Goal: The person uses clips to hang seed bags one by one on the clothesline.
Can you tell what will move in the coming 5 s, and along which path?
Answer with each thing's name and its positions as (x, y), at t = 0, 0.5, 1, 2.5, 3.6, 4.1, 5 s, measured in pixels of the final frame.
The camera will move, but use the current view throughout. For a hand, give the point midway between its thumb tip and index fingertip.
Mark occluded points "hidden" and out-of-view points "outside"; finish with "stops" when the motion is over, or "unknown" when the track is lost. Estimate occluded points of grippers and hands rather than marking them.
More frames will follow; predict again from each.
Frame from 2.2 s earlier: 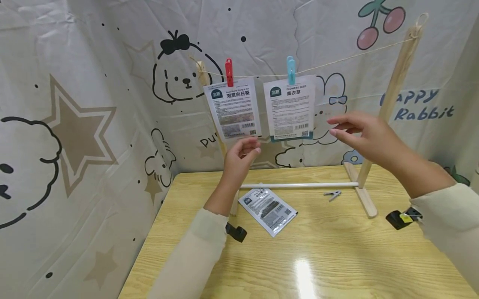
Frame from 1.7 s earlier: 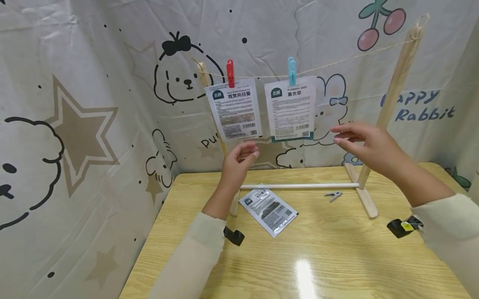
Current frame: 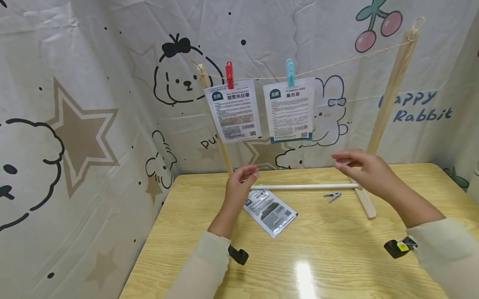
white seed bag with dark window: (268, 211) (268, 211) (268, 211) (268, 211) (271, 211) (273, 212) (276, 217)
left hand: (256, 170) (254, 174) (252, 178) (249, 190) (257, 198) stops
right hand: (331, 162) (330, 167) (329, 174) (326, 193) (326, 196) (326, 198) (328, 201)

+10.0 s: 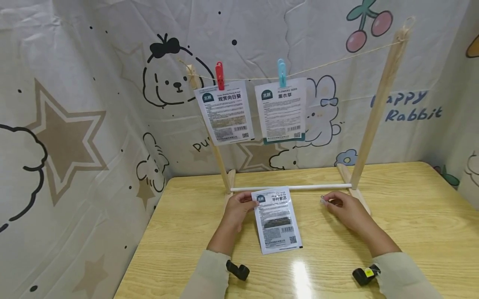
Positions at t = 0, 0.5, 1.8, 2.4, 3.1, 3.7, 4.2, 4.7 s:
white seed bag with dark window: (276, 219) (275, 221) (278, 214) (279, 209) (282, 204) (283, 197) (283, 194) (285, 192)
grey clothes clip: (325, 201) (326, 199) (333, 199) (337, 197) (341, 194) (340, 192) stops
left hand: (257, 197) (258, 196) (258, 192) (259, 188) (261, 184) (261, 177) (261, 175) (262, 172)
right hand: (321, 200) (322, 196) (328, 194) (331, 191) (334, 189) (334, 187) stops

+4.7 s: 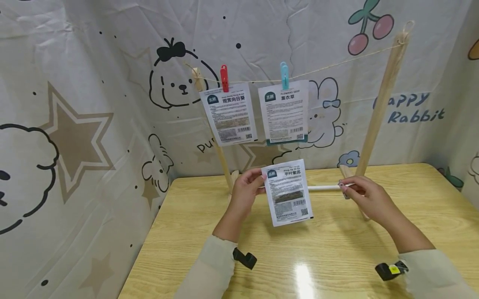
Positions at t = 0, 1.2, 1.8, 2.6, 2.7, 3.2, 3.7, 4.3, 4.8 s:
white seed bag with dark window: (287, 193) (291, 183) (296, 178) (300, 173) (300, 172) (302, 168) (305, 161) (307, 155) (309, 150)
grey clothes clip: (345, 190) (351, 183) (355, 181) (358, 174) (358, 174) (361, 171) (362, 165) (364, 158) (364, 152)
left hand: (265, 173) (269, 163) (274, 160) (277, 154) (277, 153) (279, 148) (281, 143) (283, 137) (284, 131)
right hand: (338, 185) (344, 177) (349, 175) (351, 168) (351, 167) (353, 165) (357, 161) (357, 153) (357, 148)

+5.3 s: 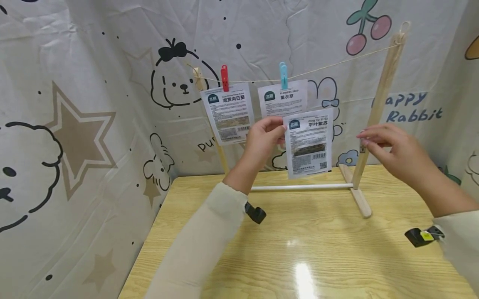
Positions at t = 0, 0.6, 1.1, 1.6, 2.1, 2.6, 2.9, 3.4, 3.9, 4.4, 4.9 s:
white seed bag with dark window: (309, 143) (309, 138) (311, 136) (314, 134) (317, 131) (320, 129) (321, 128) (326, 124) (329, 124) (332, 121) (333, 115)
grey clothes clip: (362, 145) (364, 135) (362, 124) (360, 114) (359, 102) (357, 87) (359, 75) (356, 63) (354, 52) (349, 52) (348, 53)
left hand: (285, 126) (287, 120) (290, 118) (291, 115) (295, 113) (297, 110) (298, 110) (302, 108) (304, 107) (308, 105) (309, 97)
right hand: (356, 141) (359, 134) (360, 124) (358, 113) (358, 101) (357, 85) (360, 72) (359, 60) (358, 46) (353, 43) (351, 43)

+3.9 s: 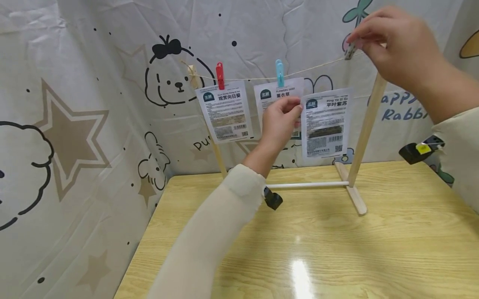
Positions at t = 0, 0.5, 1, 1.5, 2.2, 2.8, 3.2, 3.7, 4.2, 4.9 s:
white seed bag with dark window: (326, 123) (328, 120) (330, 114) (331, 109) (333, 105) stops
grey clothes clip: (350, 50) (345, 50) (345, 50) (343, 54) (340, 58) (339, 62) stops
left hand: (301, 105) (304, 103) (305, 96) (306, 90) (307, 86) (309, 86) (308, 90) (306, 93) (299, 97) (295, 108)
right hand: (355, 44) (349, 40) (348, 41) (346, 46) (343, 50) (341, 54) (340, 58) (339, 59) (346, 52) (365, 69)

